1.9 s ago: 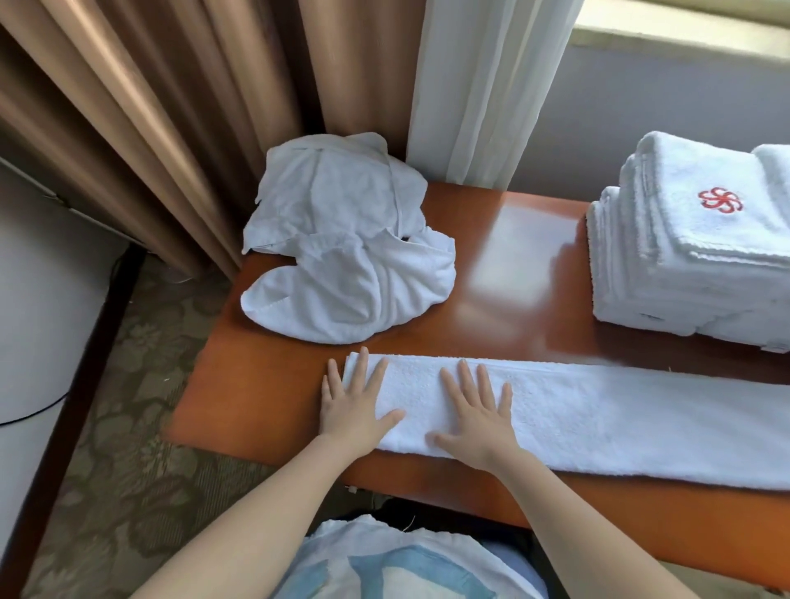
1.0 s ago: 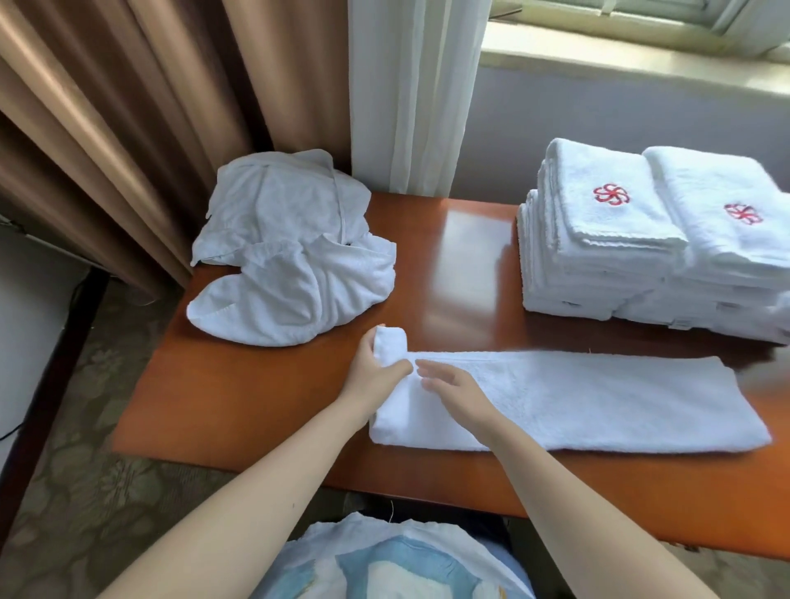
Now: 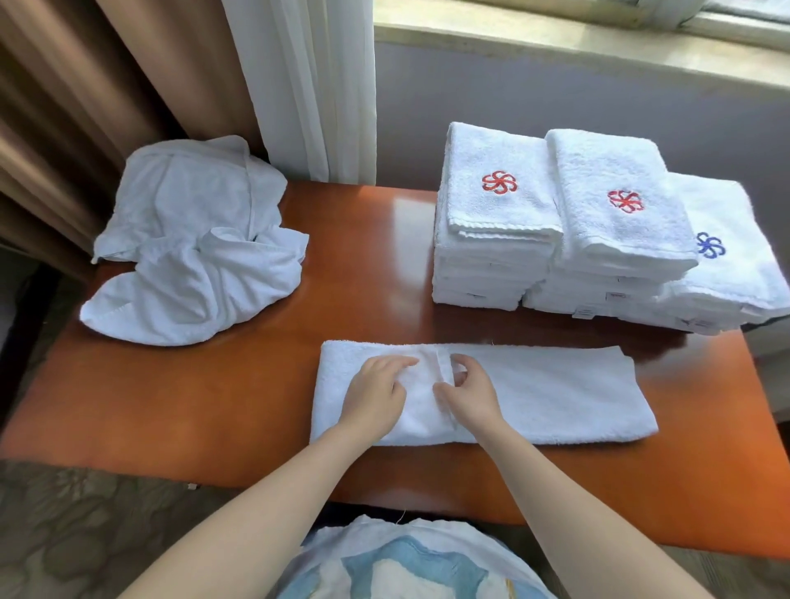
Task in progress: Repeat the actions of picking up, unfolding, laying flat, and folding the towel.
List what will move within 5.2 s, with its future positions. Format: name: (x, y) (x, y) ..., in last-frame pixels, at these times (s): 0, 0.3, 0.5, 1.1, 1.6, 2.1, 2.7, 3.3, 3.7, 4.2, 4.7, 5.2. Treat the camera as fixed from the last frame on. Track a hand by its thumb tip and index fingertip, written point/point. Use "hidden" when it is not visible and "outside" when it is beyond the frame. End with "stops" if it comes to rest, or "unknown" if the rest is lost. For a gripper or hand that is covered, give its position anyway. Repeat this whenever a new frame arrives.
white towel with red flower logo: (506, 393) (482, 376) (482, 376) (482, 376) (482, 376) (555, 362) (640, 391) (521, 434) (333, 444) (327, 402) (297, 392) (346, 387)
left hand: (392, 380)/(415, 356) (382, 388)/(387, 357) (380, 394)/(375, 352) (381, 400)/(360, 348) (511, 398)/(516, 351) (590, 373)/(610, 358) (613, 368)/(621, 366) (509, 330)/(528, 323) (380, 326)/(395, 309) (314, 349)/(331, 331) (353, 363)/(372, 347) (350, 438)/(385, 352)
right hand: (438, 386)/(448, 356) (425, 383)/(410, 344) (393, 392)/(396, 353) (402, 391)/(412, 348) (551, 387)/(559, 350) (622, 409)/(647, 388) (630, 416)/(639, 410) (522, 382)/(534, 351) (369, 378)/(377, 345) (302, 411)/(312, 377) (376, 387)/(395, 358) (363, 430)/(421, 371)

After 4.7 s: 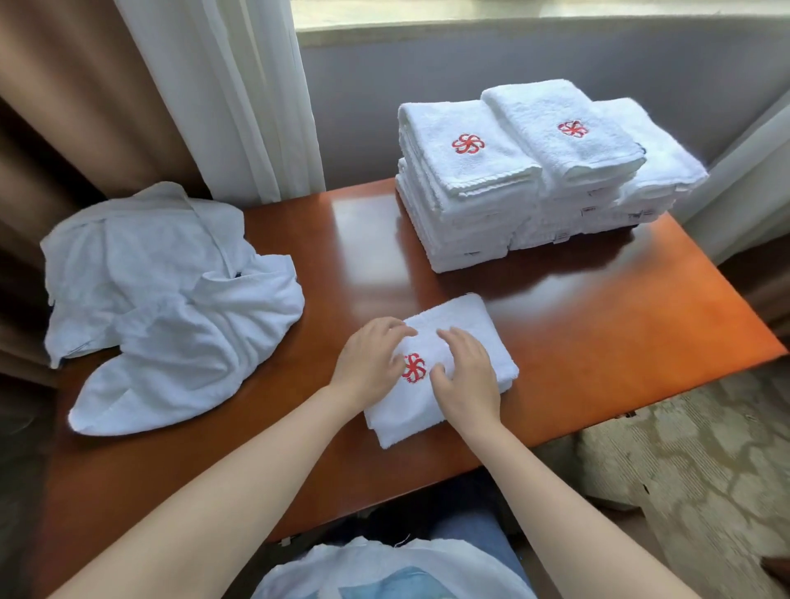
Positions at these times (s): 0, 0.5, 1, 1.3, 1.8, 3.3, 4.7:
white towel with red flower logo: (430, 364) (442, 357) (449, 373) (455, 391) (461, 399) (461, 361) (539, 381)
left hand: (403, 349)/(413, 328) (425, 419)/(421, 331) (421, 397)/(409, 352) (412, 395)/(406, 370) (419, 391)/(394, 360) (412, 305)/(406, 316) (467, 363)/(486, 296)
right hand: (436, 360)/(439, 329) (433, 407)/(460, 334) (465, 382)/(482, 329) (483, 390)/(502, 360) (486, 395)/(485, 392) (491, 313)/(489, 309) (557, 384)/(563, 320)

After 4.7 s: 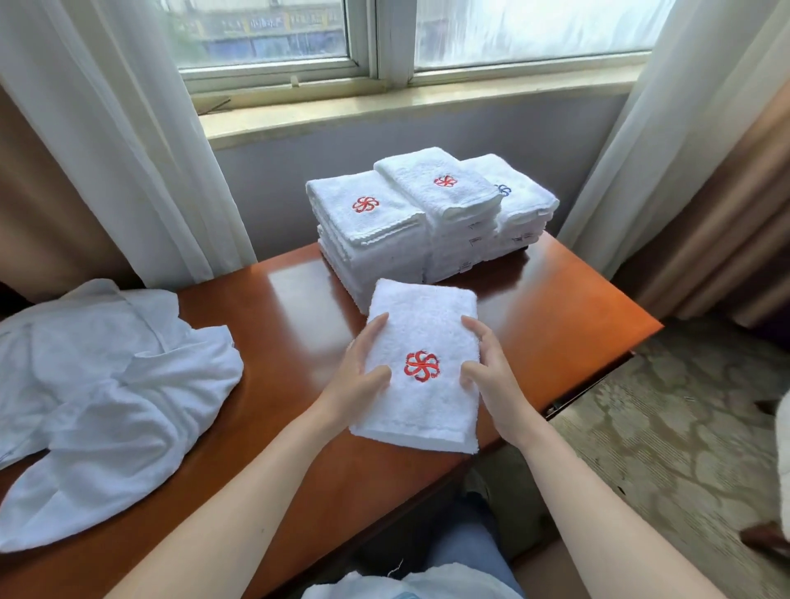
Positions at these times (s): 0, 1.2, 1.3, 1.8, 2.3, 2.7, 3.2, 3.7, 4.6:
white towel with red flower logo: (420, 364) (537, 136) (537, 141) (502, 167) stops
white towel with red flower logo: (128, 433) (128, 433) (128, 433) (128, 433) (128, 433) (128, 433) (128, 433) (128, 433) (190, 429)
left hand: (383, 375)/(391, 315) (530, 141)/(502, 116) (529, 144)/(505, 118) (492, 179)/(478, 160) (492, 183)/(479, 165) (489, 162)/(472, 151) (386, 215)/(357, 192) (218, 346)/(175, 323) (197, 417)/(168, 405)
right hand: (460, 376)/(457, 323) (565, 138)/(551, 110) (561, 140)/(547, 116) (530, 166)/(512, 148) (529, 170)/(514, 152) (515, 157)/(502, 137) (421, 197)/(394, 171) (265, 299)/(225, 279) (224, 394)/(233, 383)

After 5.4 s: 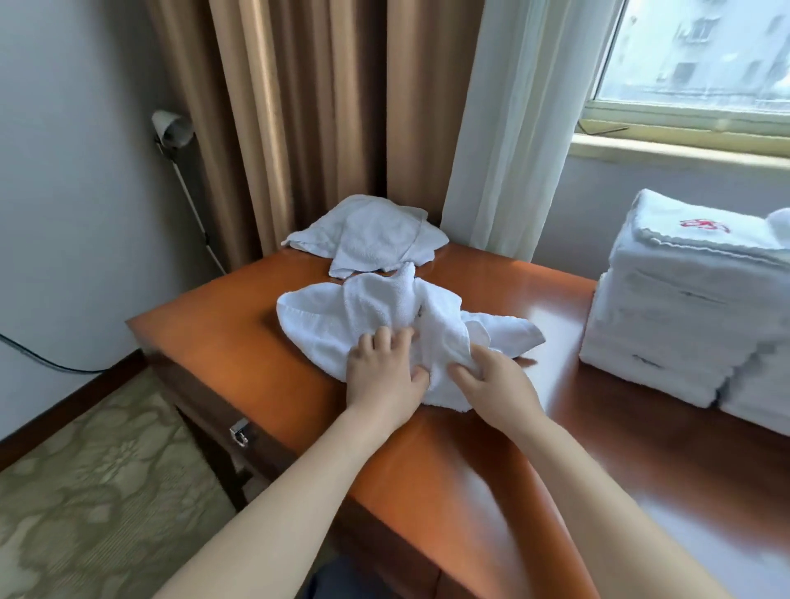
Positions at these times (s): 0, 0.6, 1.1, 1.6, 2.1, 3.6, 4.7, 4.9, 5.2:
white towel with red flower logo: (401, 327) (431, 395) (494, 366) (524, 381) (494, 326) (533, 373) (527, 374) (541, 371) (587, 414)
left hand: (420, 362)/(406, 329) (542, 432)/(561, 382) (561, 261)/(554, 272) (680, 320)/(671, 270) (567, 175)/(569, 195) (587, 282)/(592, 282) (588, 252)/(600, 279) (577, 310)/(614, 248) (652, 426)/(649, 389)
right hand: (457, 366)/(476, 376) (584, 455)/(586, 478) (640, 400)/(672, 408) (638, 260)/(637, 258) (646, 361)/(652, 379) (576, 339)/(619, 274) (626, 333)/(616, 298) (705, 350)/(659, 309) outside/(745, 318)

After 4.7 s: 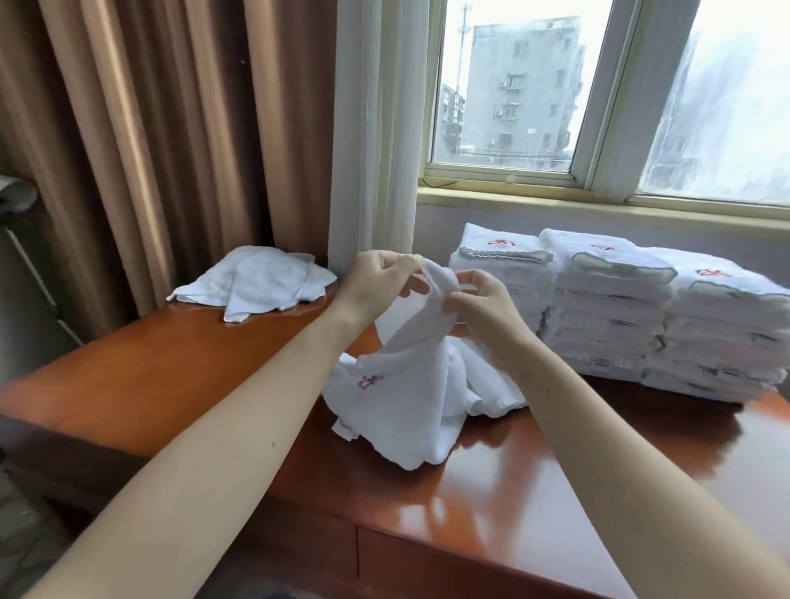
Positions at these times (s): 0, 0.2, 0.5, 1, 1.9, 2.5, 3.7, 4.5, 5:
white towel with red flower logo: (417, 377) (430, 373) (475, 403) (499, 424) (307, 360) (230, 261) (365, 414) (410, 482) (416, 477)
left hand: (415, 260)/(425, 276) (420, 301)/(434, 258) (478, 367)/(474, 346) (364, 289)/(363, 294) (207, 252)/(213, 250) (137, 197)/(152, 195) (344, 426)/(349, 410) (429, 393)/(433, 383) (395, 397)/(390, 388)
right hand: (450, 309)/(442, 289) (490, 309)/(460, 289) (529, 300)/(495, 283) (567, 317)/(571, 323) (366, 251)/(358, 252) (336, 183)/(327, 192) (420, 410)/(401, 409) (492, 388)/(479, 378) (508, 401)/(493, 400)

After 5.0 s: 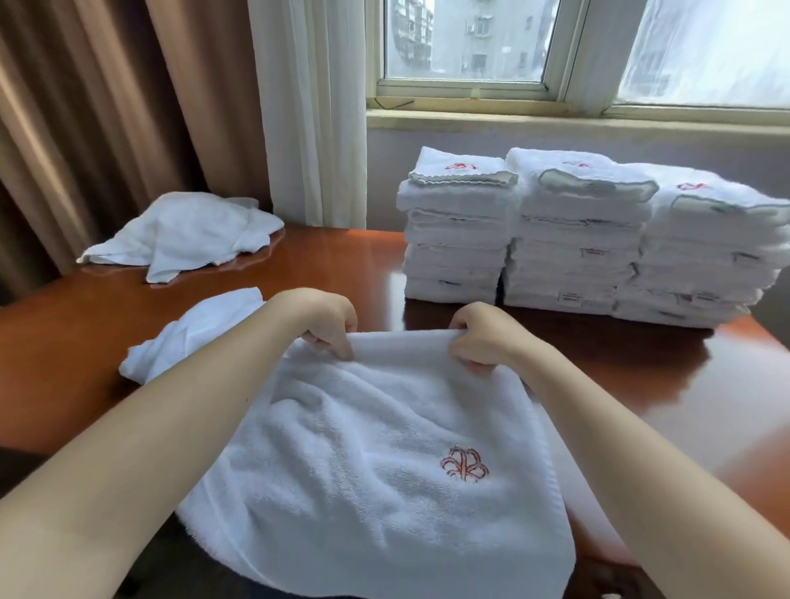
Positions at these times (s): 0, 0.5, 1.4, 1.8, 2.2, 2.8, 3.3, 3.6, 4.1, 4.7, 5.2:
white towel with red flower logo: (370, 438) (433, 372) (441, 391) (416, 431) (416, 434) (431, 416) (445, 417) (435, 417) (447, 426) (474, 428) (406, 392)
left hand: (345, 354)/(339, 345) (401, 252)/(394, 248) (451, 330)/(439, 350) (425, 370)/(414, 364) (472, 341)/(476, 341) (474, 291)/(468, 297) (497, 342)/(501, 335) (478, 321)/(484, 323) (485, 344)/(502, 353) (376, 302)/(374, 282) (262, 287)/(254, 295)
right hand: (468, 349)/(452, 349) (531, 256)/(533, 257) (543, 335)/(532, 332) (529, 373)/(519, 383) (532, 365)/(520, 364) (547, 313)/(555, 314) (564, 328)/(547, 308) (508, 357)/(508, 331) (517, 359)/(496, 340) (440, 322)/(424, 307) (316, 304)/(335, 260)

